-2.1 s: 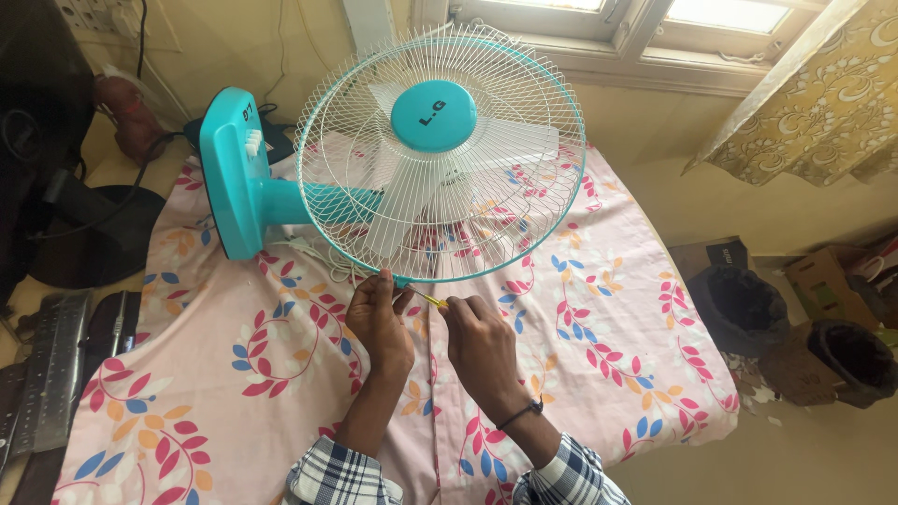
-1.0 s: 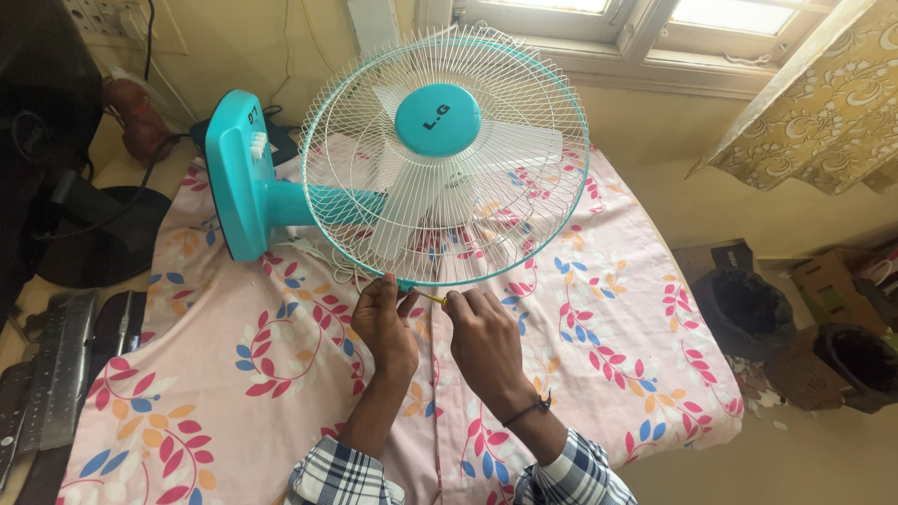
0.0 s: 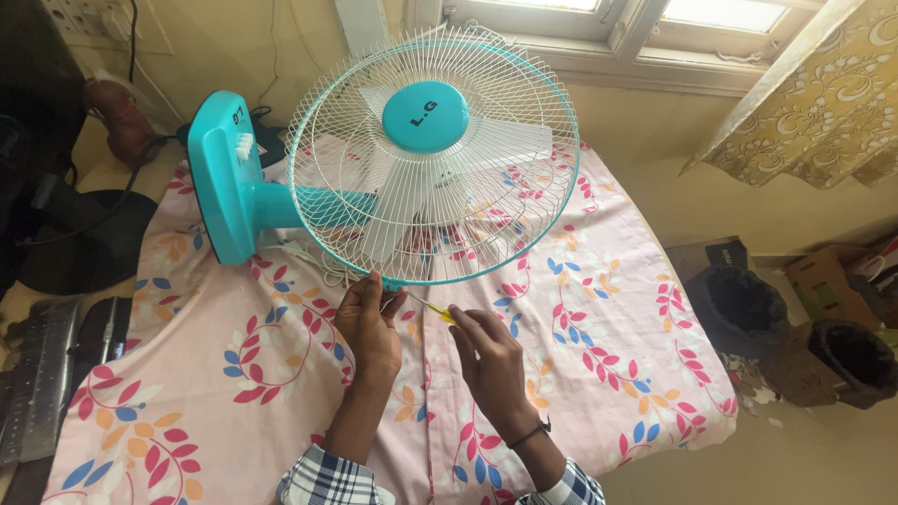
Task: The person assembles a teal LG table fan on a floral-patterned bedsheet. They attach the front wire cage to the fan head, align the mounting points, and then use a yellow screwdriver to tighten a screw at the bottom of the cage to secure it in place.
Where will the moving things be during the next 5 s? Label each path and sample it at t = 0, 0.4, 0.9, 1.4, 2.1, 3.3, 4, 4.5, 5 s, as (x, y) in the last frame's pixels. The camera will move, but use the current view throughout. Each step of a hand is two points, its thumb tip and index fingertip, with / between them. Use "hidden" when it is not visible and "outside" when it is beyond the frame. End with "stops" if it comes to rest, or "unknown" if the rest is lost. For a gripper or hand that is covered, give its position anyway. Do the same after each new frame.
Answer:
yellow screwdriver: (441, 313) (434, 312) (432, 311) (430, 304) (430, 310) (431, 312) (422, 300) (423, 307) (454, 320)
right hand: (452, 328)/(453, 305) (443, 328)/(441, 304) (445, 326)/(439, 301) (451, 325)/(432, 294) (441, 308)/(442, 311) (422, 315)/(445, 312) (426, 310)/(433, 305) (434, 301)/(433, 318) (454, 333)/(456, 318)

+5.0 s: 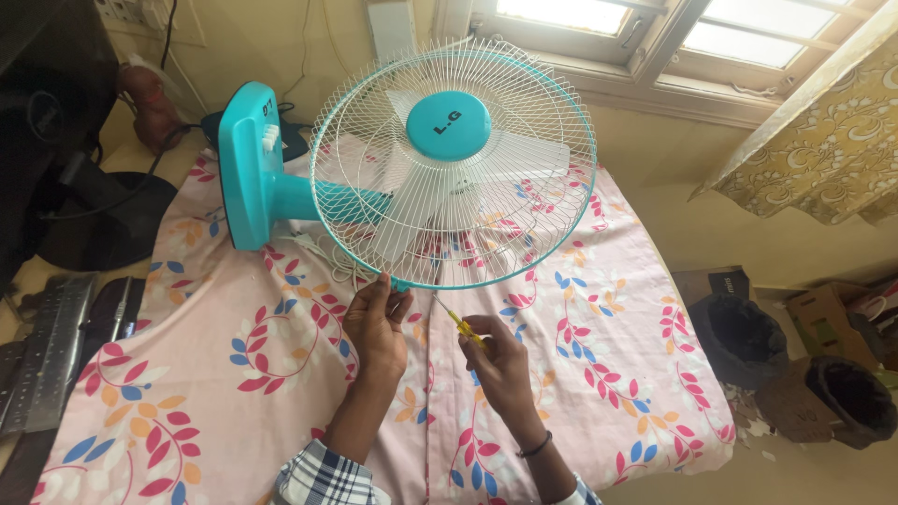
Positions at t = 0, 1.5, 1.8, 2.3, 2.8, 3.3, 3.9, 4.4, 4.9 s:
yellow screwdriver: (462, 325) (440, 308) (440, 309) (437, 304) (432, 303) (433, 308) (440, 308) (430, 303) (443, 317)
right hand: (461, 337)/(464, 323) (450, 321)/(447, 298) (449, 323)/(446, 300) (459, 324)/(442, 292) (437, 314)/(436, 300) (444, 304)/(440, 318) (450, 320)/(446, 300) (438, 307)/(446, 310) (441, 327)/(457, 320)

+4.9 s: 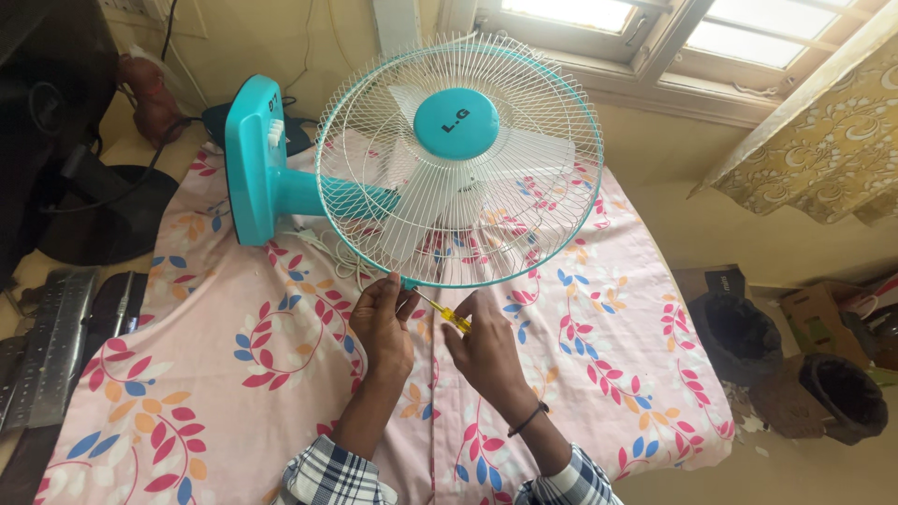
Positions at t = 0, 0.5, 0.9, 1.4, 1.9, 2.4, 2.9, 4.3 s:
yellow screwdriver: (448, 314) (444, 299) (435, 303) (449, 314) (452, 303) (454, 300) (472, 306) (439, 305)
left hand: (391, 281)/(391, 284) (392, 284)/(393, 287) (390, 283)/(390, 284) (395, 277)/(395, 281) (379, 277)/(390, 274) (397, 284)/(398, 278) (401, 282)/(404, 281) (371, 275)/(374, 274)
right hand: (446, 324)/(461, 317) (455, 310)/(456, 300) (445, 304)/(448, 313) (445, 324)/(462, 321) (457, 314)/(460, 298) (462, 313)/(462, 293) (478, 318)/(479, 296) (448, 320)/(454, 301)

